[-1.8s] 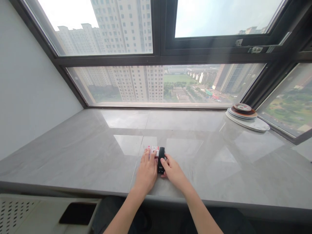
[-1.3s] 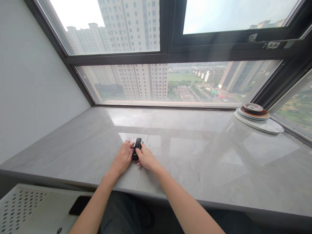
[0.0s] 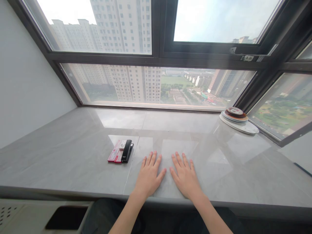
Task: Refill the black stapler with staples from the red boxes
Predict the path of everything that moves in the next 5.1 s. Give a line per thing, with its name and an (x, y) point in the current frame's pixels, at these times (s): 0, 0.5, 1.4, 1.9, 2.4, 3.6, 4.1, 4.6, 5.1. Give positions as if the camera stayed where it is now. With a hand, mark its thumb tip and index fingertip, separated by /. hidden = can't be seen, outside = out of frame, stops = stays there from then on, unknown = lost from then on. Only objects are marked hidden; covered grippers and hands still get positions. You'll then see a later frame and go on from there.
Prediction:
black stapler: (127, 151) (127, 151) (127, 151) (127, 151) (127, 151) (126, 150) (154, 149) (164, 151) (171, 154)
left hand: (164, 170)/(163, 155) (164, 170)/(163, 156) (164, 170)/(163, 156) (164, 169)/(163, 156) (164, 170)/(163, 156) (160, 172)/(162, 158) (157, 168)/(161, 166) (163, 170)/(163, 157) (162, 168)/(161, 156)

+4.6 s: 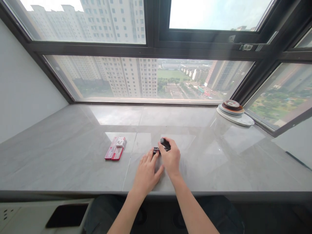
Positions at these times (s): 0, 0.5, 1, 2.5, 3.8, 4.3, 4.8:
black stapler: (162, 146) (170, 149) (170, 148) (170, 148) (170, 152) (172, 157) (173, 157)
red staple box: (117, 153) (117, 153) (118, 153) (160, 165) (167, 171) stops
left hand: (161, 165)/(161, 152) (160, 163)/(159, 151) (126, 160)/(121, 153) (159, 170)/(163, 158) (158, 158)/(158, 153) (160, 164)/(161, 158) (160, 163)/(160, 158)
right hand: (162, 143)/(163, 139) (192, 144)/(187, 144) (188, 164)/(185, 158) (166, 163)/(166, 166) (161, 168)/(158, 167) (163, 159)/(162, 158) (169, 161)/(167, 161)

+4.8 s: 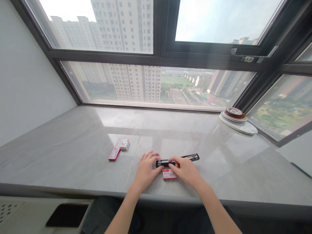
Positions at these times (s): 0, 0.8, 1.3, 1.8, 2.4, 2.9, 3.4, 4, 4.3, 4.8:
black stapler: (175, 161) (172, 161) (166, 161) (174, 158) (173, 162) stops
red staple box: (170, 174) (170, 174) (170, 174) (168, 170) (166, 167) (165, 167) (165, 167) hidden hidden hidden
red staple box: (115, 153) (115, 153) (115, 153) (115, 153) (115, 153) (115, 153) (133, 164) (166, 166) stops
red staple box: (119, 143) (119, 143) (119, 143) (119, 143) (119, 143) (119, 143) (119, 143) (119, 143) (120, 149) (122, 161)
left hand: (162, 167)/(163, 162) (162, 166)/(163, 161) (160, 165)/(162, 159) (162, 179)/(175, 170) (163, 174)/(170, 154) (139, 154)/(136, 146) (135, 169)/(133, 157) (170, 174)/(170, 159) (131, 141)/(135, 136) (121, 167)/(120, 156)
right hand: (171, 165)/(170, 164) (180, 157)/(179, 154) (167, 163)/(167, 160) (173, 156)/(173, 152) (173, 161)/(170, 156) stops

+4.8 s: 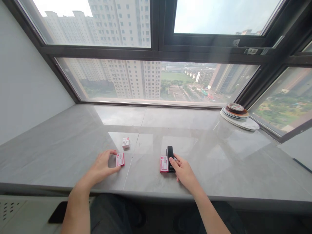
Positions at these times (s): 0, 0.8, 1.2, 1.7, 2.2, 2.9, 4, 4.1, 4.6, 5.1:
black stapler: (171, 159) (171, 159) (171, 160) (170, 158) (196, 154) (229, 153) (231, 154) (231, 154) (228, 154) (213, 149)
red staple box: (120, 159) (165, 162) (165, 164) (164, 162) (193, 160) (223, 157) (223, 156) (223, 157) (222, 157) (209, 153)
small white patterned box: (126, 143) (126, 143) (128, 143) (162, 150) (185, 148) (216, 146) (215, 146) (216, 147) (215, 146) (202, 143)
left hand: (119, 165)/(118, 155) (168, 174)/(166, 152) (129, 139)/(129, 141) (162, 148)/(162, 152) unknown
right hand: (171, 158)/(171, 153) (175, 159)/(173, 153) (166, 175)/(172, 154) (166, 174)/(166, 157) (194, 169)/(191, 159) (236, 159)/(238, 147) unknown

